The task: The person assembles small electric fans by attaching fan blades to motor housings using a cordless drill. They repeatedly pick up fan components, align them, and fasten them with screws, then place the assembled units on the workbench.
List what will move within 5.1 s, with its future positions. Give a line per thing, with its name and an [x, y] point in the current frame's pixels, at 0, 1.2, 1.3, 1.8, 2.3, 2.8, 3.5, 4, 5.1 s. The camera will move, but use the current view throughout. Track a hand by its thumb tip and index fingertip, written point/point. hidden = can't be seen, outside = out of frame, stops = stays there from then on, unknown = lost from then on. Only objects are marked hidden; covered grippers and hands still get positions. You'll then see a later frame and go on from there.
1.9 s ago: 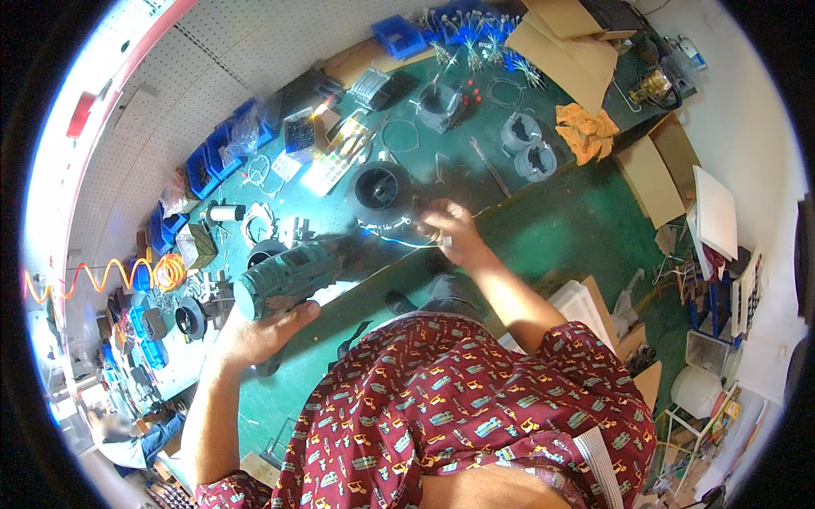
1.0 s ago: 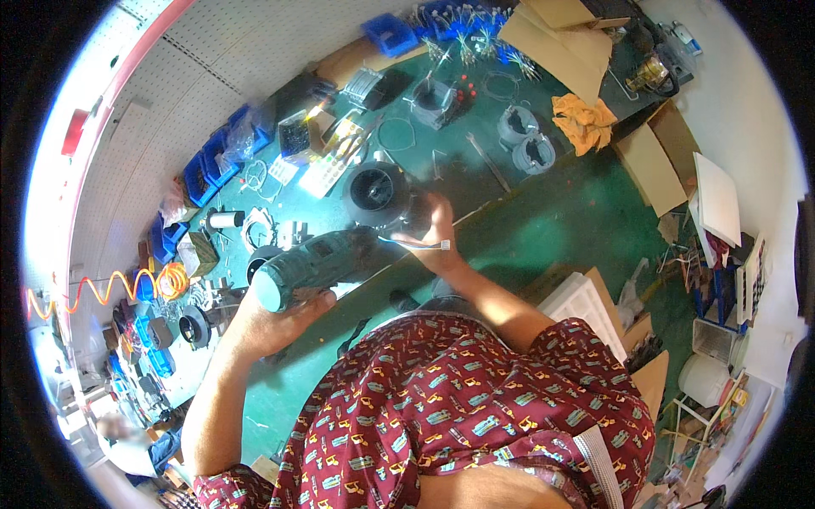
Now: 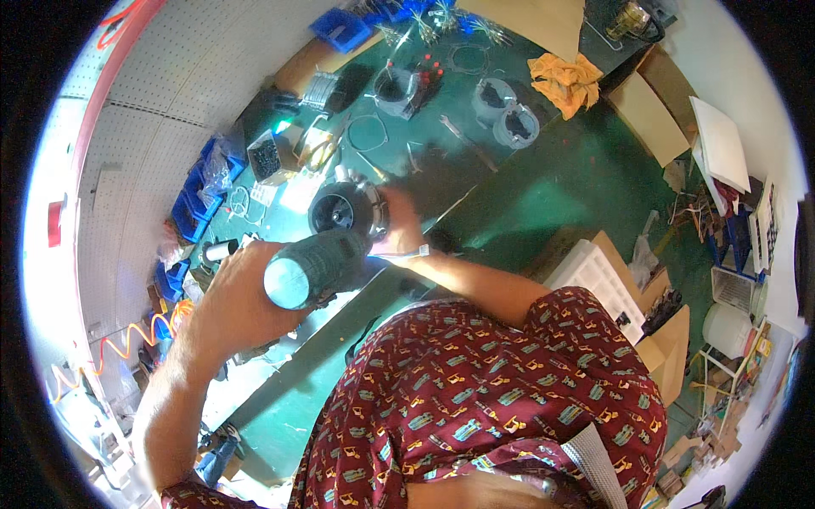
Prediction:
teal cordless drill: [317, 266] [245, 357] [247, 357] [272, 386] [283, 372] [296, 379] [309, 368] [293, 321] [222, 257]
black fan and metal motor assembly: [348, 211] [322, 258] [322, 258] [322, 258] [322, 258] [322, 258] [344, 258] [361, 252] hidden
left hand: [312, 308]/[295, 261] [280, 368]/[259, 349] [281, 368]/[263, 351] [292, 385]/[290, 377] [305, 369]/[294, 359] [321, 382]/[307, 371] [335, 380]/[322, 368] [291, 355]/[280, 336] [269, 300]/[230, 230]
right hand: [362, 240]/[379, 189] [369, 158]/[363, 147] [353, 156]/[348, 147] [294, 155]/[296, 154] [350, 225]/[351, 220] [360, 238]/[355, 229] [359, 219]/[353, 206] [364, 225]/[355, 212] [424, 146]/[405, 142]

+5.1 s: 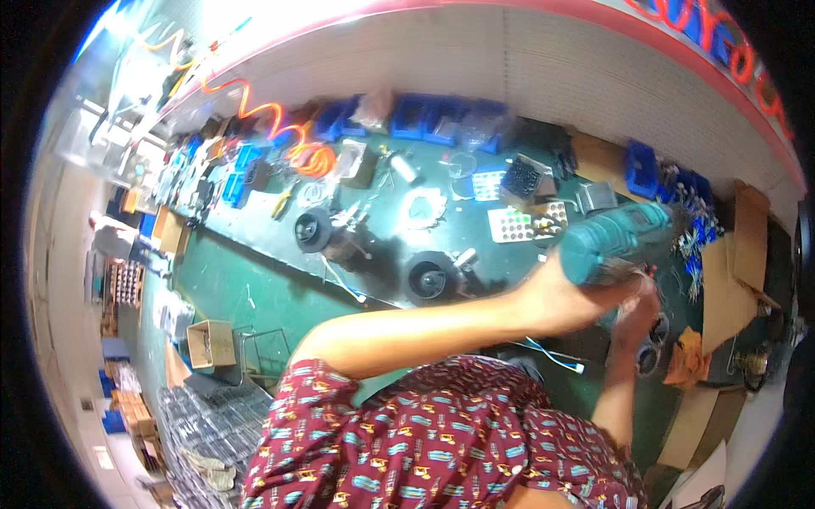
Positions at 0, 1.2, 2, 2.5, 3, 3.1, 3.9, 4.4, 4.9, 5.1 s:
teal cordless drill: [615, 238] [601, 307] hidden hidden hidden hidden hidden hidden hidden hidden
black fan and metal motor assembly: [325, 233] [325, 233] [325, 233] [325, 233] [336, 240] [339, 239] [334, 236] [333, 237] [335, 239] [347, 240]
pneumatic screwdriver with orange coiled hose: hidden hidden [348, 219] [247, 199] [238, 176] [261, 173] [301, 183] [302, 195] [308, 192] [309, 183]
left hand: [629, 294]/[642, 243] [343, 347]/[339, 345] [350, 229]/[342, 223] [254, 194]/[255, 188] [237, 169]/[241, 154] [270, 168]/[273, 154] [321, 186]/[321, 175] [329, 209]/[326, 199] [335, 210]/[333, 201] [334, 193]/[334, 184]
right hand: [643, 287]/[631, 270] [594, 330]/[604, 323] [487, 420]/[497, 415] [400, 306]/[405, 299] [342, 263]/[370, 254] [342, 260]/[376, 248] [340, 254]/[365, 241] [342, 254]/[363, 240] [344, 253]/[368, 240] [358, 255]/[383, 244]

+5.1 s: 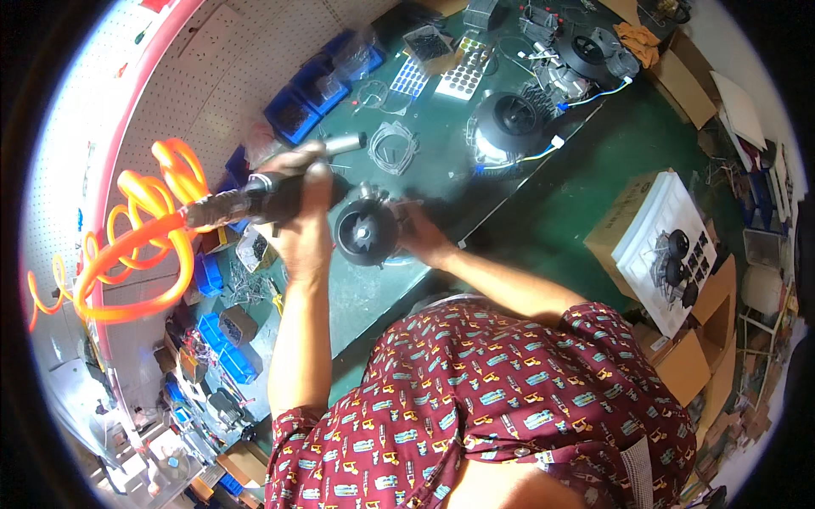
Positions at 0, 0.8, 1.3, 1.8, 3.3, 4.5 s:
black fan and metal motor assembly: [372, 230] [432, 191] [434, 195] [436, 201] [425, 204] [445, 215]
pneumatic screwdriver with orange coiled hose: [278, 197] [310, 245] [320, 242] [361, 223] [372, 239] [397, 222]
left hand: [315, 169]/[305, 159] [323, 222]/[308, 215] [347, 217]/[328, 208] [412, 211]/[398, 205] [411, 220]/[395, 209] [448, 217]/[439, 208]
right hand: [393, 235]/[396, 202] [425, 217]/[446, 180] [428, 218]/[449, 182] [431, 224]/[451, 186] [410, 228]/[438, 194] [405, 236]/[430, 200]

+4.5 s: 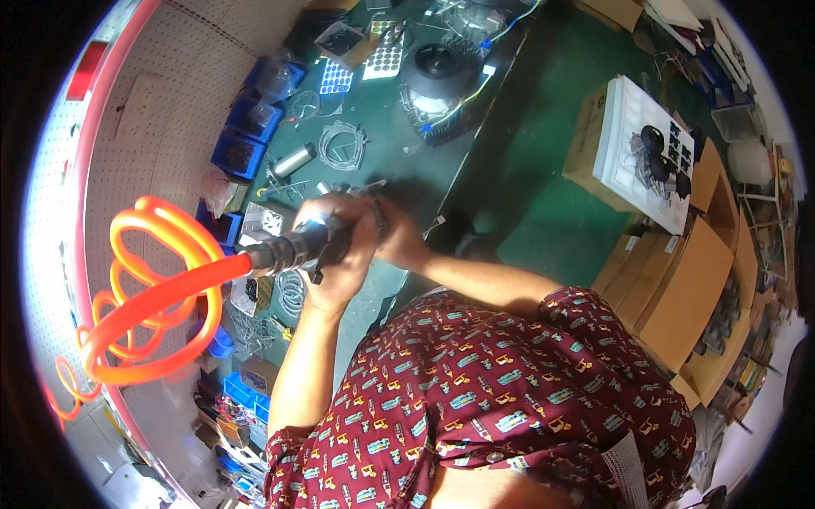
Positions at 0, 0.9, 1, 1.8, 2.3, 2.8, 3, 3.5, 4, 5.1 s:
black fan and metal motor assembly: [367, 214] [293, 272] [307, 261] [316, 260] [288, 272] [279, 278] [276, 284] [270, 274] stops
black fan and metal motor assembly: [437, 78] [437, 78] [437, 78] [437, 78] [437, 78] [437, 78] [437, 78] [389, 128] [386, 137] [375, 148]
pneumatic screwdriver with orange coiled hose: [316, 243] [216, 276] [223, 275] [287, 183] [283, 175] [236, 216] [198, 258] [259, 244] [259, 220] [285, 199]
left hand: [366, 215]/[350, 212] [228, 245]/[222, 248] [233, 243]/[227, 248] [310, 192]/[298, 173] [309, 176]/[295, 164] [264, 196]/[261, 202] [213, 227]/[204, 222] [256, 210]/[250, 210] [287, 176]/[273, 173] [328, 165]/[313, 167]
right hand: [359, 244]/[370, 199] [394, 227]/[388, 191] [401, 222]/[395, 189] [400, 219]/[399, 185] [397, 223]/[389, 198] [366, 243]/[363, 197] [372, 248]/[362, 207] [413, 153]/[420, 121] [397, 162]/[401, 126] [388, 175]/[388, 138]

